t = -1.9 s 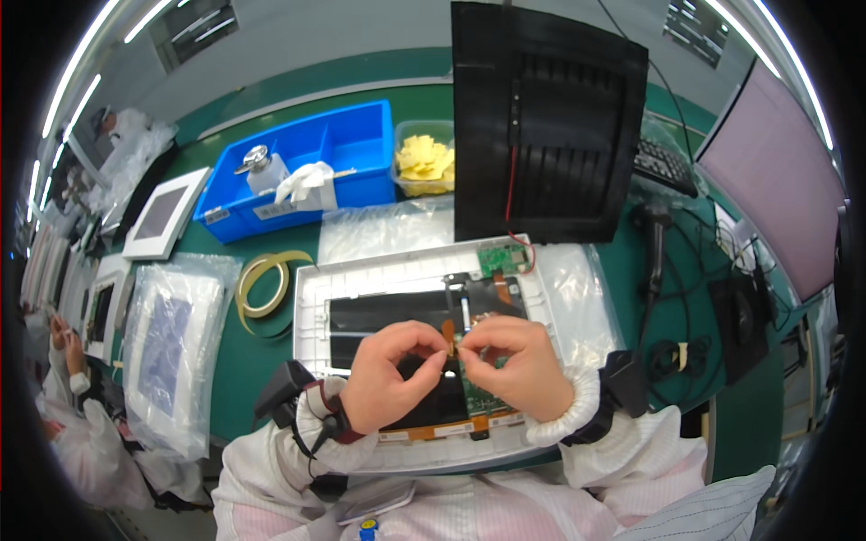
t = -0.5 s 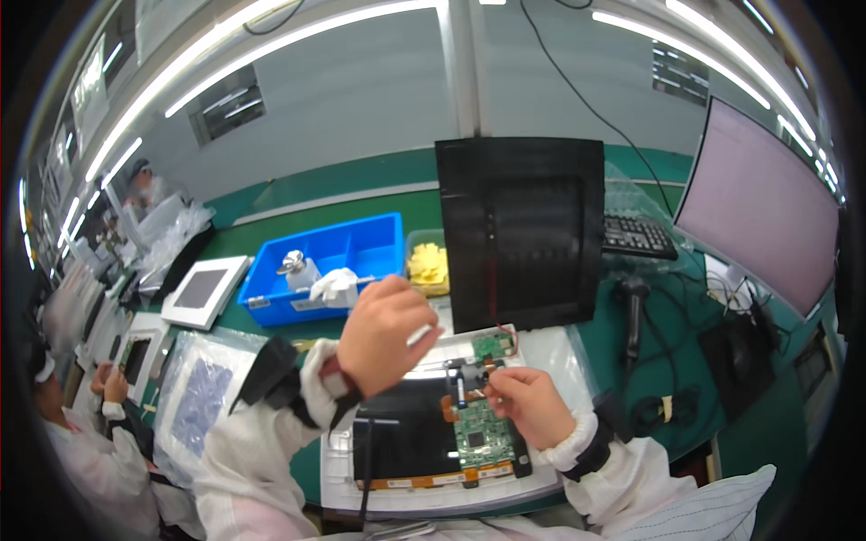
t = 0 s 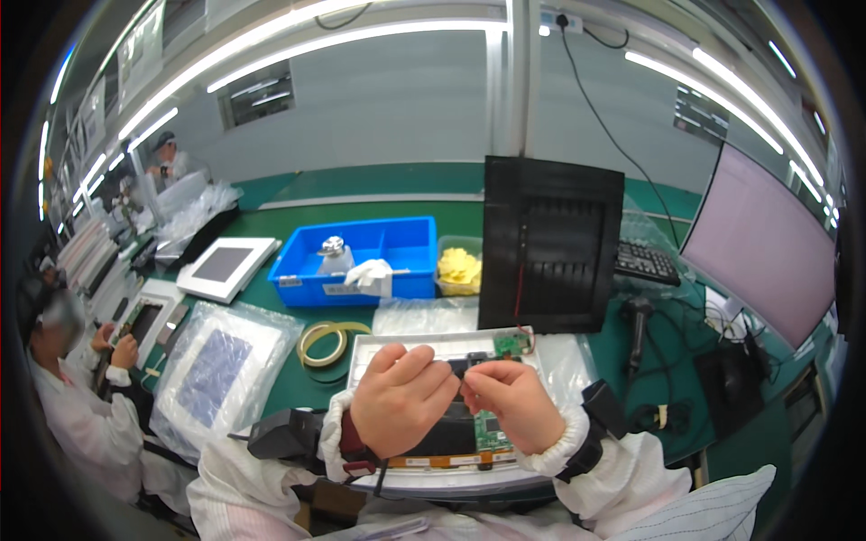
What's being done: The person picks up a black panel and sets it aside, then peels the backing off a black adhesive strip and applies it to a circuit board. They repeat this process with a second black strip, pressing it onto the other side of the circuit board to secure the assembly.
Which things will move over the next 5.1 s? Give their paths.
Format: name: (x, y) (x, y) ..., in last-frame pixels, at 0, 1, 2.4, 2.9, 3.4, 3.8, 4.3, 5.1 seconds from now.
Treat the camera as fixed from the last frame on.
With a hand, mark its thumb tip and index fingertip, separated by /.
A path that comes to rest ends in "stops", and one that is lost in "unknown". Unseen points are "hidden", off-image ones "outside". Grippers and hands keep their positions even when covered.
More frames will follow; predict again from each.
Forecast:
short black adhesive piece: (461, 375) (484, 378) (474, 401) stops
loose coil of yellow-backed black tape: (329, 353) (329, 353) (329, 353) (329, 353) (329, 353) (329, 353) (329, 353) (309, 338)
left hand: (442, 398)/(445, 385) (417, 423)/(425, 417) (460, 428)/(472, 412) (458, 430)/(475, 412) (453, 429)/(476, 414) (452, 428)/(477, 404) (449, 430)/(474, 413) (363, 333)/(364, 329)
right hand: (470, 376)/(459, 381) (491, 385)/(498, 379) (482, 407)/(487, 401) (481, 408)/(485, 400) (483, 396)/(493, 387) (499, 409)/(489, 403) (497, 424)/(486, 413) (500, 412)/(490, 407)

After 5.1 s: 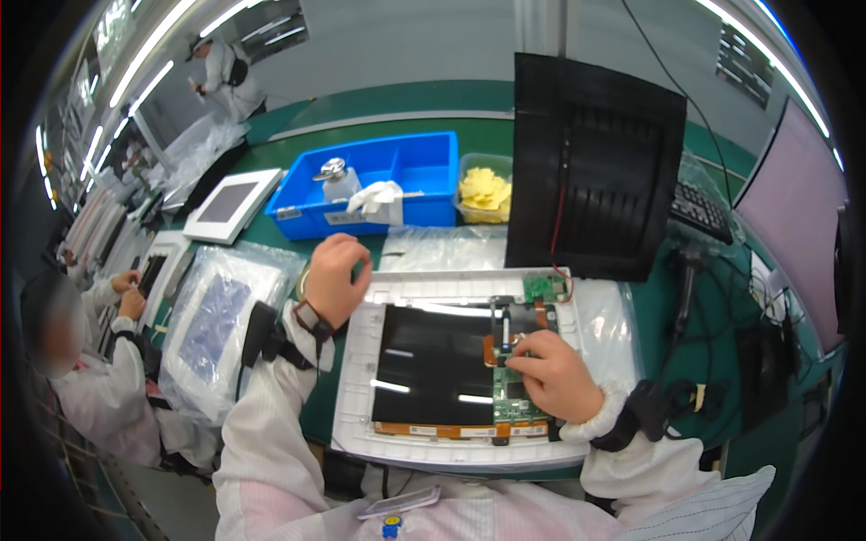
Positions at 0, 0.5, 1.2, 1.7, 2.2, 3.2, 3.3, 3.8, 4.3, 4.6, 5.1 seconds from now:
loose coil of yellow-backed black tape: (303, 280) (393, 344) (379, 366) (367, 379) (369, 376) (363, 362) (347, 337) (315, 297) stops
long black adhesive strip: hidden (514, 382) (523, 413) (518, 420) (518, 418) (497, 414) (503, 427) (505, 428) (504, 432) (512, 399) (502, 412)
left hand: (368, 269)/(369, 265) (486, 387)/(492, 380) (499, 417)/(492, 412) (485, 424)/(476, 423) (482, 424)/(478, 423) (474, 391)/(472, 393) (436, 326)/(439, 327) (488, 429)/(493, 423) (491, 433)/(494, 429) (489, 418)/(493, 413) (486, 416)/(490, 410)
right hand: (527, 374)/(515, 367) (522, 379)/(514, 371) (544, 412)/(545, 407) (549, 417)/(549, 412) (550, 416)/(551, 411) (507, 421)/(504, 419) (512, 422)/(505, 418) (513, 429)/(511, 422) (509, 433)/(509, 427) (515, 415)/(518, 410) (506, 418)/(508, 412)

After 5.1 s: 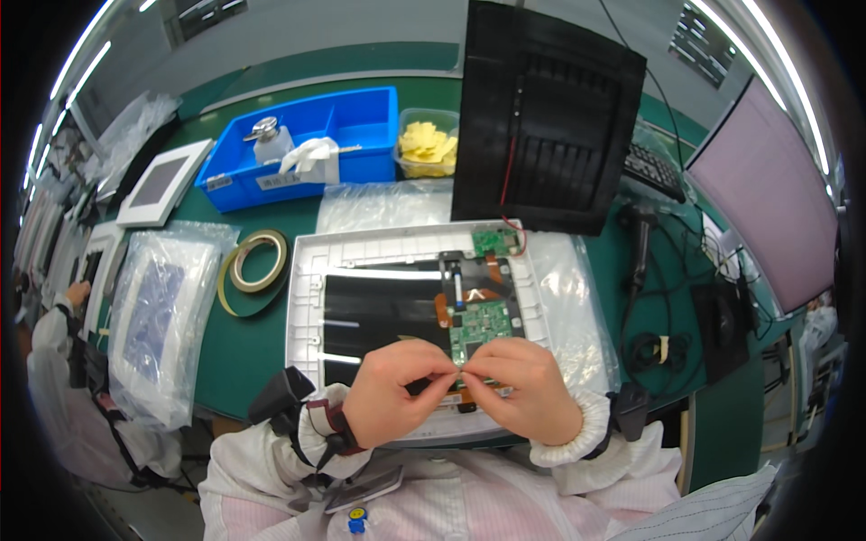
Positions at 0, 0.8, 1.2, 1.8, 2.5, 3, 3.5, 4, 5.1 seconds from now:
long black adhesive strip: (464, 375) (542, 296) (580, 303) (527, 327) (459, 384) (463, 457) (517, 395) (522, 386) (495, 373)
long yellow backing paper: (459, 369) (457, 264) (412, 138) hidden hidden hidden hidden hidden hidden
left hand: (447, 381)/(451, 374) (411, 249)/(413, 250) (403, 133)/(407, 134) (496, 320)/(488, 299) (414, 423)/(406, 417) (400, 489)/(399, 482) (444, 411)/(443, 393) (469, 382)/(466, 365) (463, 376)/(453, 378)
right hand: (469, 381)/(470, 374) (581, 314)/(574, 318) (588, 307)/(581, 306) (532, 323)/(523, 327) (498, 398)/(493, 365) (514, 444)/(519, 425) (564, 407)/(573, 397) (566, 402)/(573, 391) (527, 367)/(538, 365)

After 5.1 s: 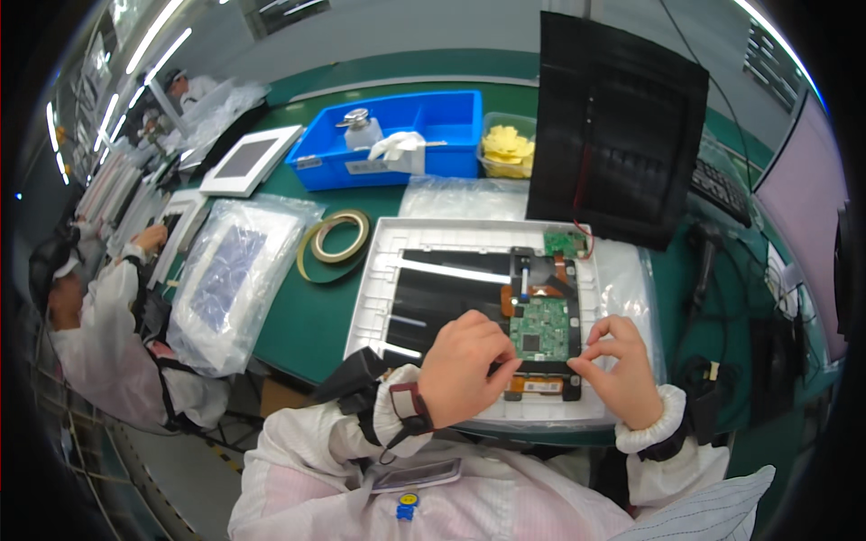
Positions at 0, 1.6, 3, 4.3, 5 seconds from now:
right hand: (575, 367)/(586, 366) (563, 372)/(574, 371) (561, 377)/(571, 374) stops

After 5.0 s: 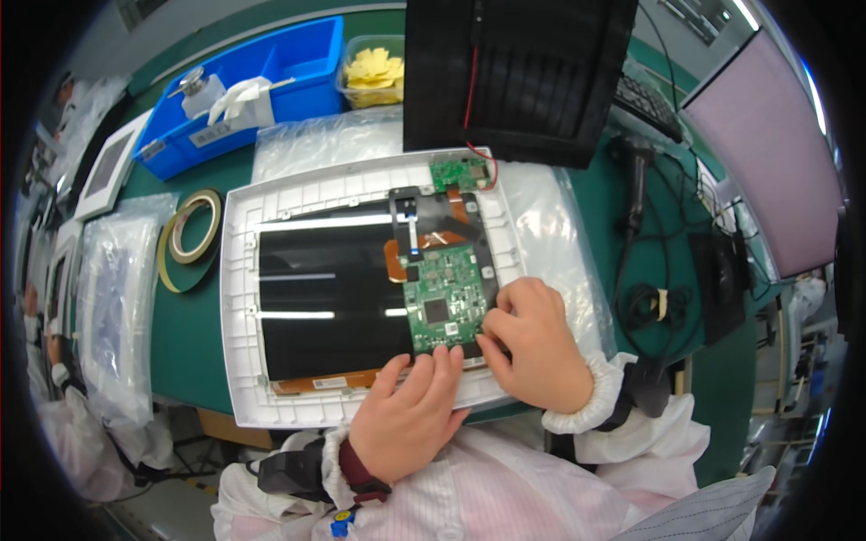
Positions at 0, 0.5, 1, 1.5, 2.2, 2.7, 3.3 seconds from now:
left hand: (457, 412)/(454, 356) (467, 409)/(460, 350) (441, 413)/(423, 366) (438, 412)/(435, 371) (441, 412)/(443, 375) (442, 412)/(448, 371) (129, 180)/(118, 160)
right hand: (488, 342)/(495, 338) (486, 397)/(486, 356) (463, 409)/(474, 361) (457, 416)/(459, 373) (466, 414)/(473, 371) (461, 411)/(462, 371) (510, 282)/(517, 245)

